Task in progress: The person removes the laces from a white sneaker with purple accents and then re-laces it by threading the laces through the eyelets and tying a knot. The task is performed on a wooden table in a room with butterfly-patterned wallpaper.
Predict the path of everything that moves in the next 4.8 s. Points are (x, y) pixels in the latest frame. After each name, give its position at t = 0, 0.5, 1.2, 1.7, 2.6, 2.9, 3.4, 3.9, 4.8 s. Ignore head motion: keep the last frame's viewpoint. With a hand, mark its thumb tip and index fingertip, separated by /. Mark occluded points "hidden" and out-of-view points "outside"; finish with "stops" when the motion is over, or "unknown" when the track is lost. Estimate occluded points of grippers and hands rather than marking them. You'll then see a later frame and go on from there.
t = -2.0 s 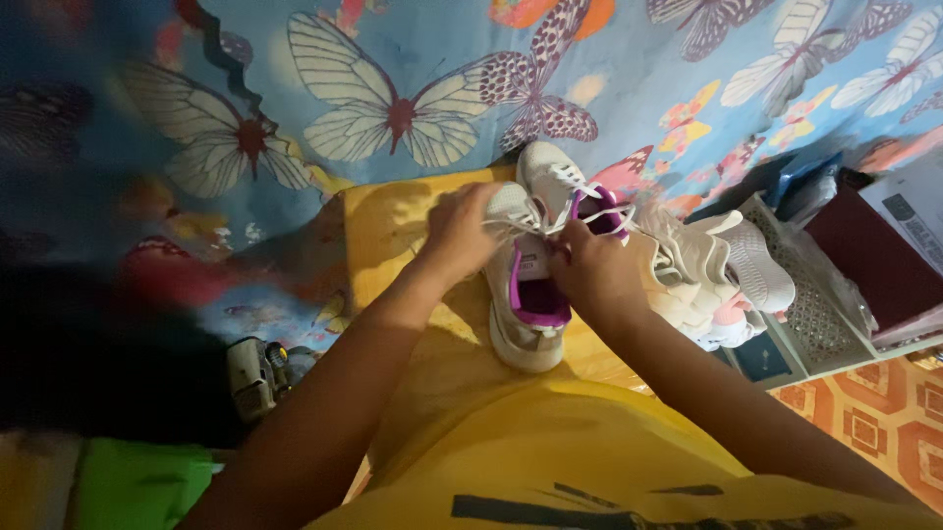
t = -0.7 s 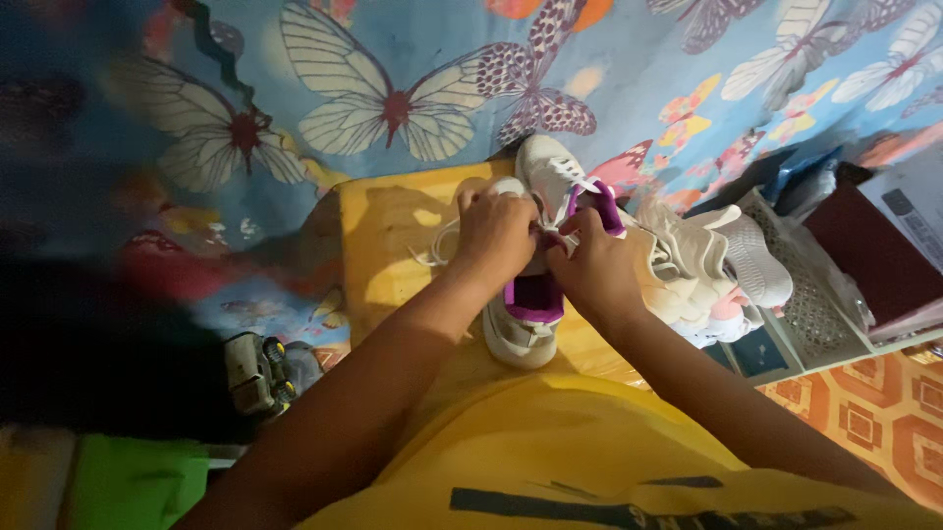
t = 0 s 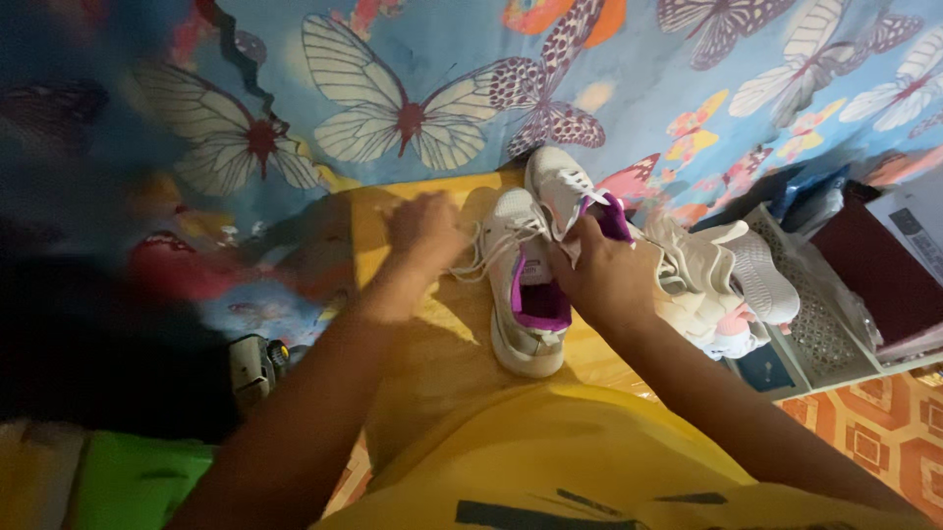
white shoelace: (486, 250) (448, 249) (451, 251) (554, 203) (545, 224) (542, 230) stops
left hand: (470, 229)/(449, 217) (531, 263)/(501, 200) (525, 262)/(499, 214) (514, 258)/(495, 212) (513, 259)/(501, 214) (517, 263)/(504, 221) (532, 250)/(523, 221) (523, 225)/(523, 221) (521, 222)/(524, 224)
right hand: (554, 251)/(570, 240) (521, 239)/(528, 238) (525, 240)/(516, 229) (623, 150)/(626, 155) (609, 171)/(608, 165) (661, 169)/(650, 167) (538, 262)/(557, 249) (547, 252)/(564, 252) (547, 252)/(561, 250)

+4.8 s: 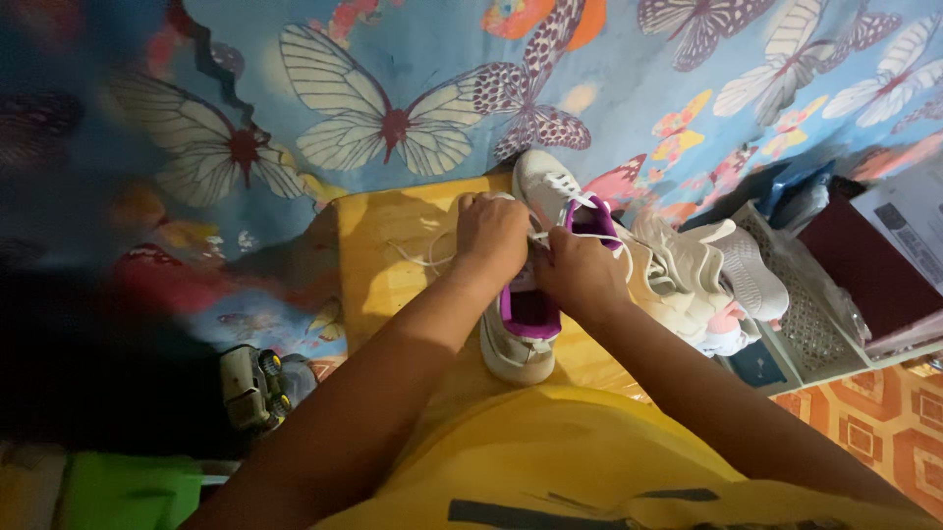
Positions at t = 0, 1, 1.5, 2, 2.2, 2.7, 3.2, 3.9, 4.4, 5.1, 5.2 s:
white shoelace: (536, 236) (538, 233) (496, 232) (423, 241) (419, 237) (418, 241) (533, 213) (506, 227) (529, 218) (507, 231) (507, 227)
left hand: (514, 223)/(517, 225) (520, 222)/(525, 224) (464, 215)/(451, 212) (516, 226)/(511, 209) (513, 241)/(496, 217) (505, 240)/(498, 232) (502, 244)/(494, 230) (510, 247)/(496, 229) stops
right hand: (540, 252)/(555, 250) (542, 247)/(560, 251) (543, 249)/(561, 254) (543, 255)/(560, 253) (531, 248)/(556, 252) (514, 241)/(508, 236) (579, 189)/(588, 179) (512, 232)/(507, 232) (543, 200)/(550, 197) (521, 246)/(514, 225) (513, 230)/(512, 230)

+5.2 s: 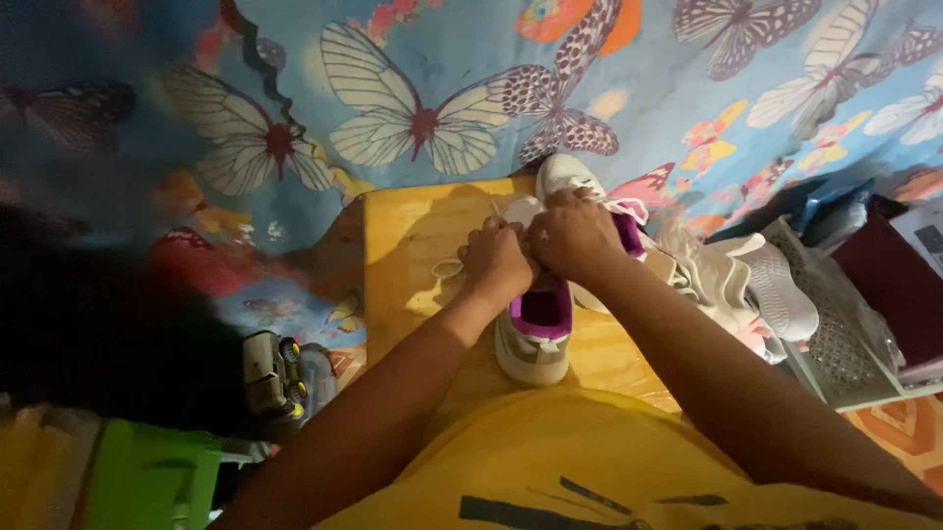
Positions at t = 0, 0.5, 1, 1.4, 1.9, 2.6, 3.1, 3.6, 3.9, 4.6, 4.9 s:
white shoelace: (530, 230) (578, 209) (529, 226) (523, 232) (530, 223) (603, 190) (550, 228) (551, 224) (642, 170) (554, 234) (576, 209)
right hand: (537, 233)/(536, 233) (676, 122)/(678, 121) (536, 242)/(532, 231) (525, 229)/(534, 225) (544, 234)/(544, 216) (683, 143)/(671, 133) (565, 224)/(562, 215) (583, 209)/(579, 205) (723, 114)/(717, 106) (561, 236)/(566, 231) (598, 204)/(591, 199)

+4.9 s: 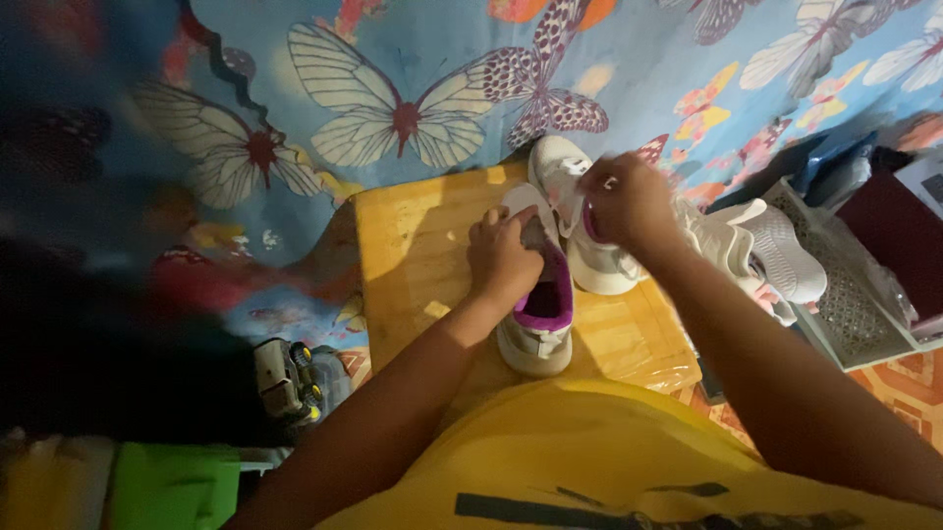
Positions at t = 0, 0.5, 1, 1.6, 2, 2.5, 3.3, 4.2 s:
white shoelace: (575, 194) (659, 116) (592, 159) (554, 261) (571, 282) (575, 288) (548, 277) hidden
left hand: (529, 250)/(533, 210) (540, 235)/(545, 185) (574, 229)/(578, 216) (551, 274)/(561, 215) (565, 274)/(583, 250) (585, 315)/(585, 254) (540, 281)/(523, 258) (559, 277)/(573, 267)
right hand: (597, 187)/(590, 182) (700, 27)/(685, 43) (626, 103)/(610, 90) (568, 292)/(562, 278) (568, 316)/(540, 301) (586, 331)/(592, 284) (564, 272)/(560, 266) (557, 339)/(555, 315)

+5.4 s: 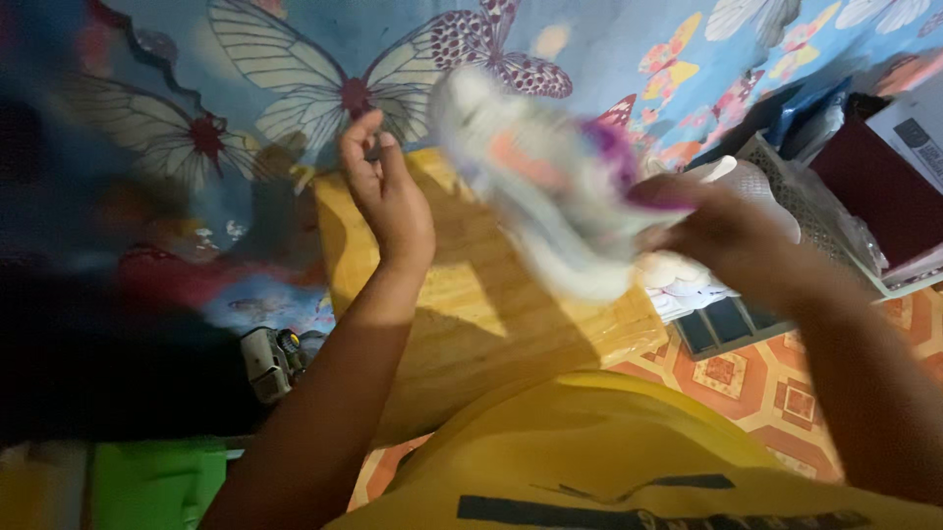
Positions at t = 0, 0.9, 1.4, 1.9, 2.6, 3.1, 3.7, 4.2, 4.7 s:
white sneaker with purple lining: (542, 180) (746, 220) (757, 211) (770, 222) stops
white sneaker with purple lining: hidden (581, 160) (732, 195) (700, 134) (515, 218) (519, 224) (529, 237) (521, 236) (521, 236)
white shoelace: (559, 143) (559, 143) (559, 143) (688, 118) (557, 179) (511, 200) (524, 199) (538, 196) (531, 190)
left hand: (390, 139)/(383, 120) (591, 226)/(593, 200) (718, 243)/(741, 214) (674, 212)/(699, 171) (550, 273)/(546, 236) (498, 223)/(485, 231) (523, 213)/(518, 188) (510, 200)/(504, 196) (522, 199)/(518, 186)
right hand: (653, 239)/(633, 199) (765, 240)/(757, 229) (765, 236)/(749, 209) (712, 146)/(697, 132) (612, 136)/(599, 121) (530, 210)/(527, 189) (554, 204)/(544, 184) (557, 190)/(557, 190) (546, 192)/(537, 182)

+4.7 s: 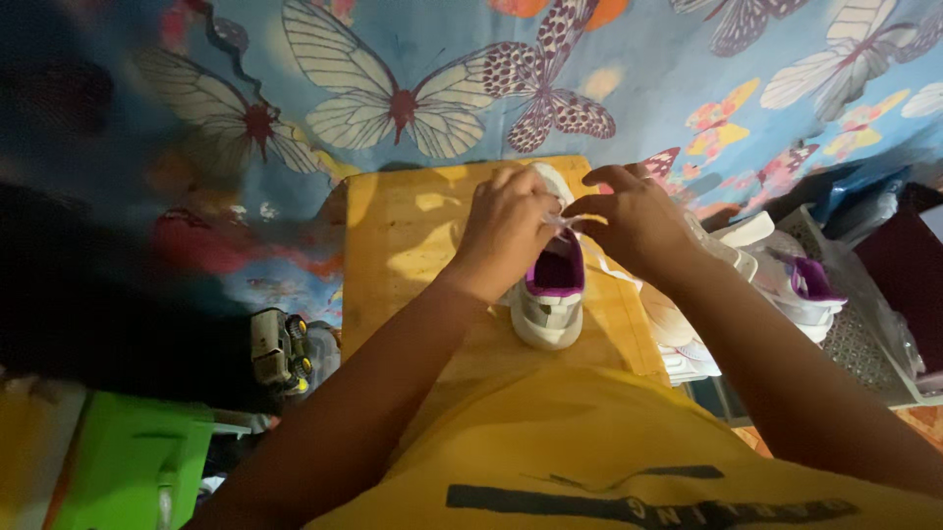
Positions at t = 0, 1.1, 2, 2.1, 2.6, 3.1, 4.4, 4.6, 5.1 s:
white shoelace: (564, 221) (563, 220) (568, 225) (564, 229) (514, 225) (574, 235) (514, 244) (514, 251) (565, 227)
left hand: (555, 227)/(553, 214) (550, 236)/(556, 218) (556, 225)/(560, 222) (550, 225)/(548, 225) (456, 211)/(450, 201) (559, 225)/(564, 224) (446, 199)/(436, 202) (447, 216)/(440, 215) (567, 243)/(562, 223)
right hand: (578, 224)/(571, 213) (573, 232)/(568, 223) (566, 237)/(568, 225) (566, 239)/(570, 230) (572, 240)/(573, 230) (586, 234)/(594, 229) (567, 251)/(575, 236) (565, 250)/(575, 235) (580, 229)/(570, 219)

